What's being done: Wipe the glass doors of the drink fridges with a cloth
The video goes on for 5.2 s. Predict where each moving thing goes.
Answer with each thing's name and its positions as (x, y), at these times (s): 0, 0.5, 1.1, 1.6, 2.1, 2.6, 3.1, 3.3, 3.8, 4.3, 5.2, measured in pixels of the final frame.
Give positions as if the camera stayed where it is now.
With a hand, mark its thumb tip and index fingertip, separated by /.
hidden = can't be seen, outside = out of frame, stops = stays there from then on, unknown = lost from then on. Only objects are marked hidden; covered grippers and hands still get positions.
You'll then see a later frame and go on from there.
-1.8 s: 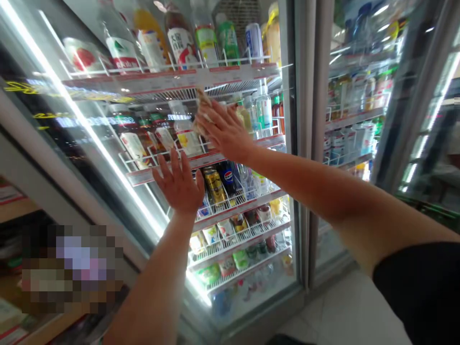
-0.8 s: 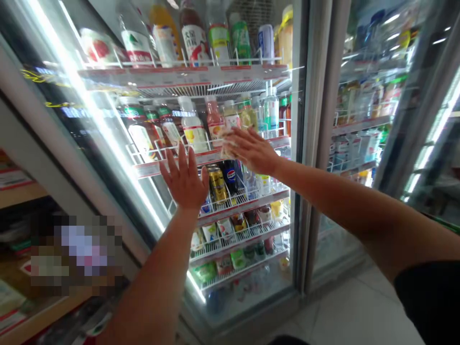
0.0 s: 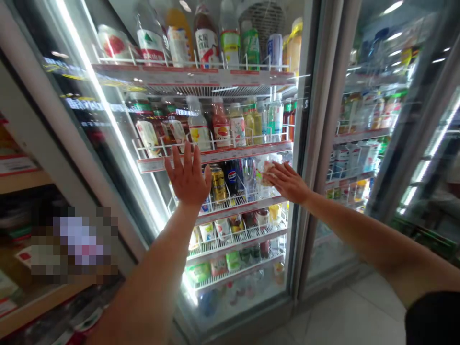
beige patterned cleaning cloth: (271, 173) (273, 158) (237, 148) (204, 149) (210, 121) (260, 114) (272, 141) (266, 173) (279, 172) (252, 149) (200, 161)
left hand: (210, 166)/(197, 146) (196, 169)/(195, 151) (191, 168)/(179, 146) (191, 169)/(178, 146) (191, 169)/(179, 146) (191, 170)/(179, 147) (191, 170)/(179, 146) (192, 169)/(179, 146) (192, 169)/(180, 149) (191, 168)/(186, 154) (206, 188)/(205, 176)
right hand: (274, 177)/(262, 171) (271, 169)/(260, 160) (239, 156)/(224, 141) (214, 151)/(197, 141) (218, 137)/(201, 123) (250, 135)/(237, 116) (267, 157)/(259, 140) (269, 177)/(257, 168) (279, 181)/(269, 171) (252, 165)/(242, 150) (211, 169)/(191, 149)

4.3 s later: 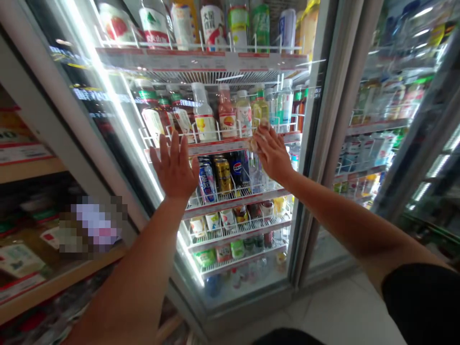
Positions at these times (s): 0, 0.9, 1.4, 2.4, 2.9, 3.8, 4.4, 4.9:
beige patterned cleaning cloth: (259, 139) (206, 151) (195, 148) (191, 139) (221, 162) (224, 160) (214, 142) (190, 140)
left hand: (198, 158)/(192, 144) (212, 178)/(211, 166) (207, 166)/(214, 157) (200, 159)/(212, 142) (210, 168)/(229, 156) (213, 163)/(233, 157) (213, 161)/(227, 152) (198, 162)/(211, 149)
right hand: (259, 156)/(249, 140) (218, 160)/(197, 138) (253, 163)/(247, 145) stops

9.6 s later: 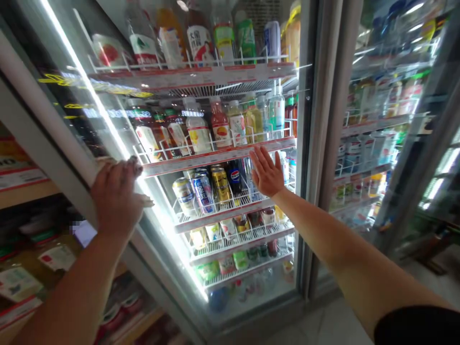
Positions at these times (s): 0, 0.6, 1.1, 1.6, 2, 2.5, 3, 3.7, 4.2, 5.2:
beige patterned cleaning cloth: (124, 174) (182, 194) (180, 154) (192, 130) (205, 106) (207, 113) (217, 181) (137, 171) (169, 181) (220, 196)
left hand: (149, 192)/(157, 188) (171, 200)/(186, 192) (182, 170)/(193, 159) (201, 151)/(211, 137) (218, 129)/(221, 114) (215, 133)/(223, 117) (199, 180)/(216, 172) (157, 193)/(160, 172) unknown

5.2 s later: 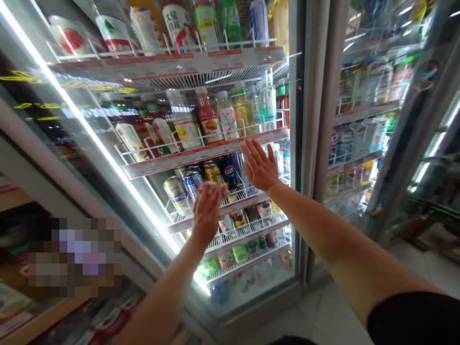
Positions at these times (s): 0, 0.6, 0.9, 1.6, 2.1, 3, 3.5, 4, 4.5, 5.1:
beige patterned cleaning cloth: (213, 194) (241, 204) (223, 206) (154, 216) (132, 195) (208, 186) (203, 187) (195, 170) (183, 135) (190, 96)
left hand: (212, 203)/(219, 189) (240, 210)/(252, 200) (217, 214)/(231, 204) (171, 234)/(176, 219) (153, 207)/(141, 189) (171, 184)/(159, 162) (166, 179)/(146, 156) stops
right hand: (246, 163)/(241, 144) (247, 164)/(240, 144) (247, 164)/(241, 143) (247, 165)/(242, 144) (246, 165)/(241, 145) (210, 203)/(201, 195) (211, 195)/(193, 187) (204, 171)/(186, 172) (196, 150)/(176, 143) (193, 119)/(172, 103)

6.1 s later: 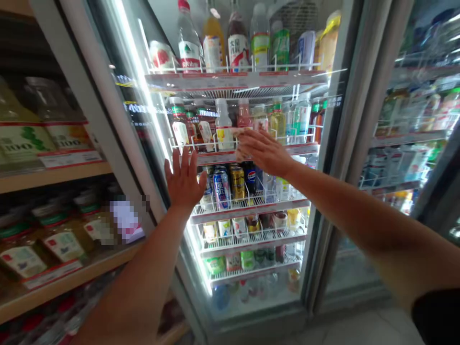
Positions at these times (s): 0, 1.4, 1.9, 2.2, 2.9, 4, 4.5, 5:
beige patterned cleaning cloth: (244, 143) (283, 119) (288, 148) (304, 137) (277, 182) (226, 128) (191, 113) (216, 86)
right hand: (250, 151)/(236, 143) (281, 140)/(273, 120) (290, 156)/(281, 143) (301, 155)/(293, 140) (281, 186)/(267, 181) (234, 134)/(219, 124) (203, 123)/(188, 116) (217, 107)/(204, 95)

